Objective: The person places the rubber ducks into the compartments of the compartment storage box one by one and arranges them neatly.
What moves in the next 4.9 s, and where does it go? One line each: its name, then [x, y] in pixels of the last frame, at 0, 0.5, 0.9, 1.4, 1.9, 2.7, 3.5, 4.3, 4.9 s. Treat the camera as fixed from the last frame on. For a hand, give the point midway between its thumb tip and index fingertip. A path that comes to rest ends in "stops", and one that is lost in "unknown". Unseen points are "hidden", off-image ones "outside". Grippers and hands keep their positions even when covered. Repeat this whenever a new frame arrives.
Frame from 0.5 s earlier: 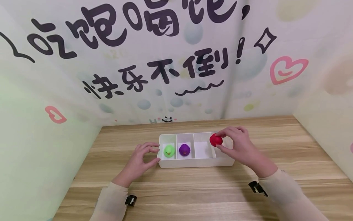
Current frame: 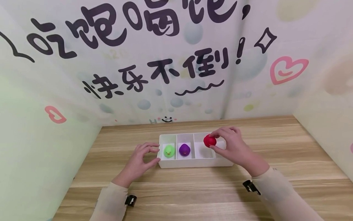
red rubber duck: [210, 141] [205, 143] [203, 144] [202, 145] [202, 147] stops
right hand: [210, 142] [205, 143] [203, 144] [202, 146] [200, 148] [200, 149] [213, 146] [236, 144] [245, 149]

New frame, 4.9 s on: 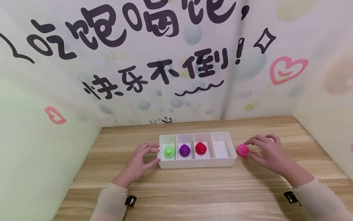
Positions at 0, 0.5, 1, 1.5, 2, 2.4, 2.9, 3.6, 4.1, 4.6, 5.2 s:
pink rubber duck: [243, 150] [243, 150] [243, 150] [242, 150] [243, 150] [243, 148] [241, 146] [237, 141] [228, 141] [223, 143] hidden
right hand: [245, 150] [246, 152] [246, 153] [244, 153] [243, 151] [243, 149] [241, 147] [236, 142] [227, 142] [222, 145] unknown

